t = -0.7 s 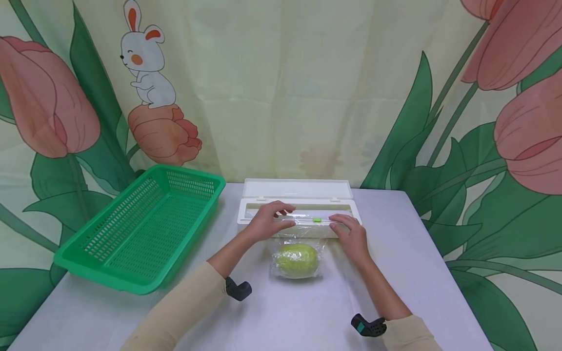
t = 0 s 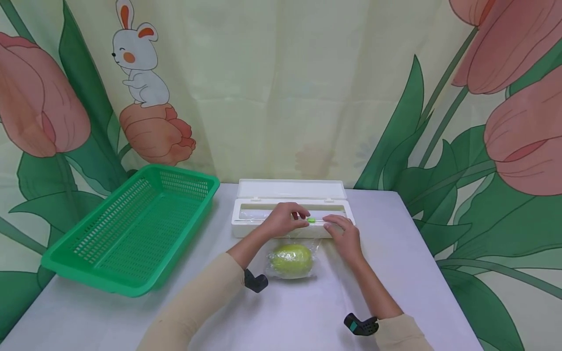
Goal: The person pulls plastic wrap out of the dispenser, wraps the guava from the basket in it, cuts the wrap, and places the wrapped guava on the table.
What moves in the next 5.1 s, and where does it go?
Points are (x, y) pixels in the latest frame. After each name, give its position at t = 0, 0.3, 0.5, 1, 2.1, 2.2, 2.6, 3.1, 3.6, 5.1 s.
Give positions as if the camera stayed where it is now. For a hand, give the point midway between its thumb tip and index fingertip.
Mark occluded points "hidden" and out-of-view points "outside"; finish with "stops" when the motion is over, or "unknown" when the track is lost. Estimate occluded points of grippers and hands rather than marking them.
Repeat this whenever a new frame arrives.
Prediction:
small green cutter slider: (311, 220) (312, 221) (311, 220) (293, 221) (238, 220) stops
left hand: (312, 222) (314, 223) (313, 223) (293, 222) (238, 221) (238, 221) (251, 222) (254, 226) (261, 230) (281, 259)
right hand: (328, 222) (327, 222) (327, 223) (328, 222) (328, 222) (328, 222) (329, 222) (331, 226) (336, 225) (305, 259)

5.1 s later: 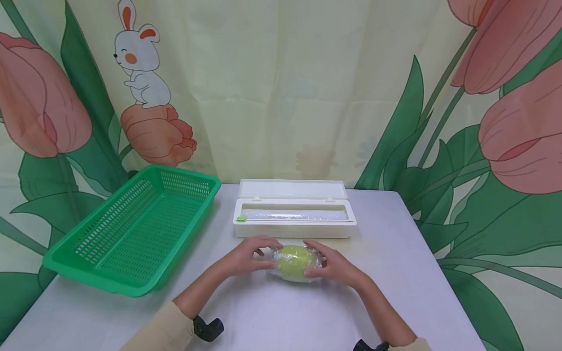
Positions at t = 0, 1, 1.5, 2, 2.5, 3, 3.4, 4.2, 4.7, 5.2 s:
green guava: (295, 262) (292, 237) (294, 237) (291, 241) (294, 240) (295, 239) (294, 239) (297, 229) stops
clear plastic wrap sheet: (295, 261) (292, 239) (294, 238) (291, 241) (294, 240) (295, 240) (294, 239) (297, 229) (296, 224) (295, 230)
left hand: (283, 258) (281, 221) (282, 219) (290, 217) (288, 213) (284, 214) (293, 214) (294, 215) (290, 212) (296, 219)
right hand: (305, 258) (303, 235) (304, 234) (295, 237) (298, 228) (296, 229) (293, 229) (307, 213) (301, 224) (307, 218)

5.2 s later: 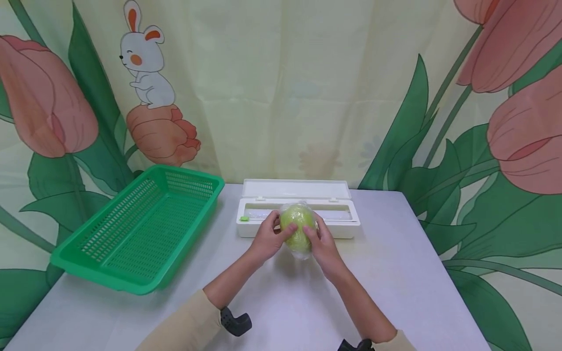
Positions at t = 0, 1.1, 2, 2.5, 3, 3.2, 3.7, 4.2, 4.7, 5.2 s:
green guava: (298, 228) (296, 238) (294, 237) (295, 239) (299, 244) (299, 242) (295, 240) (296, 236) stops
clear plastic wrap sheet: (298, 230) (296, 238) (294, 237) (295, 239) (299, 244) (299, 242) (295, 240) (296, 236) stops
left hand: (299, 220) (296, 216) (289, 212) (285, 212) (301, 217) (302, 220) (298, 218) (297, 217) (301, 223) (294, 234)

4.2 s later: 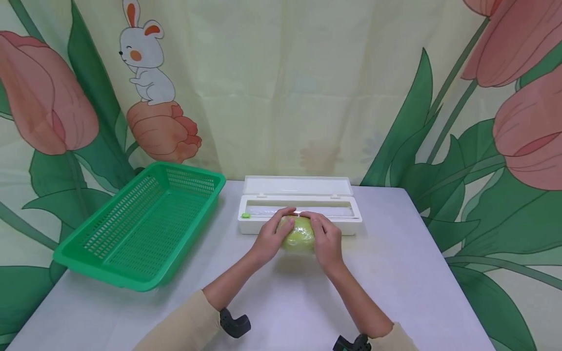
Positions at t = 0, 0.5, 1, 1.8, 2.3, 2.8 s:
green guava: (298, 233) (299, 233) (296, 232) (293, 243) stops
clear plastic wrap sheet: (298, 233) (299, 233) (296, 232) (293, 243) stops
left hand: (298, 215) (303, 220) (296, 231) (286, 240) (286, 244) (286, 246)
right hand: (308, 215) (312, 216) (316, 220) (309, 241) stops

